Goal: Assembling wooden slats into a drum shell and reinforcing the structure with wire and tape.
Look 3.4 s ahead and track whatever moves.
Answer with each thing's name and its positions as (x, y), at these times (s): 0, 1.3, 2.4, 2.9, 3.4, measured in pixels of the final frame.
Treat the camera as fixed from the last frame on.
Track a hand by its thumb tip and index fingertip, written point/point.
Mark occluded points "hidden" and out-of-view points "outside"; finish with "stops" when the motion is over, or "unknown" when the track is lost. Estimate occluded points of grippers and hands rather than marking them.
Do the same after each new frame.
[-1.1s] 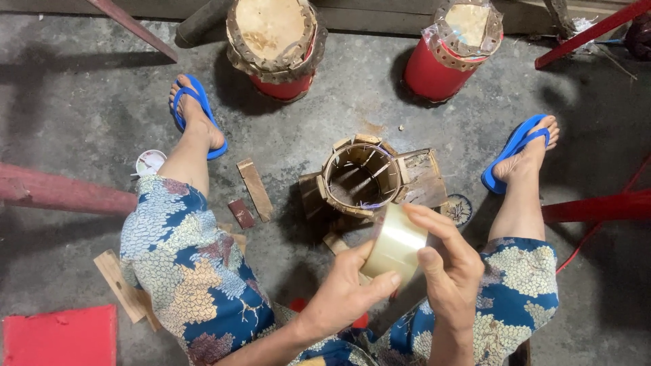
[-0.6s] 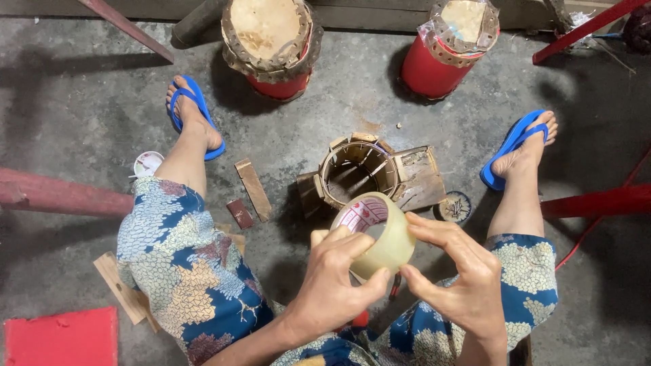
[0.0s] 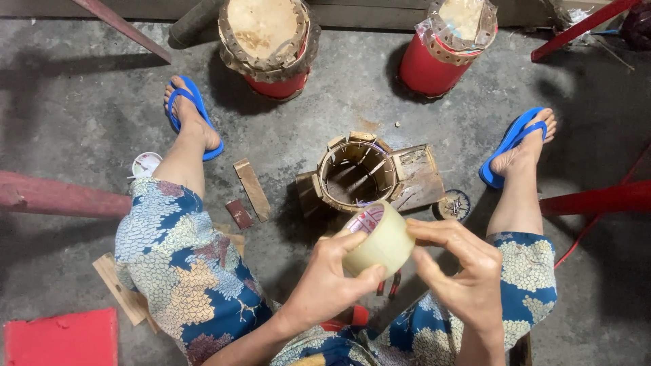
roll of clear packing tape: (375, 240) (374, 235) (380, 240) (374, 237) (364, 228)
left hand: (378, 272)/(383, 260) (387, 264)/(383, 255) (388, 270)/(391, 252) (393, 267)/(388, 242) (390, 256)/(385, 236)
right hand: (413, 257)/(410, 231) (407, 256)/(406, 238) (421, 252)/(422, 230) (400, 238)/(410, 244) (400, 248)/(405, 235)

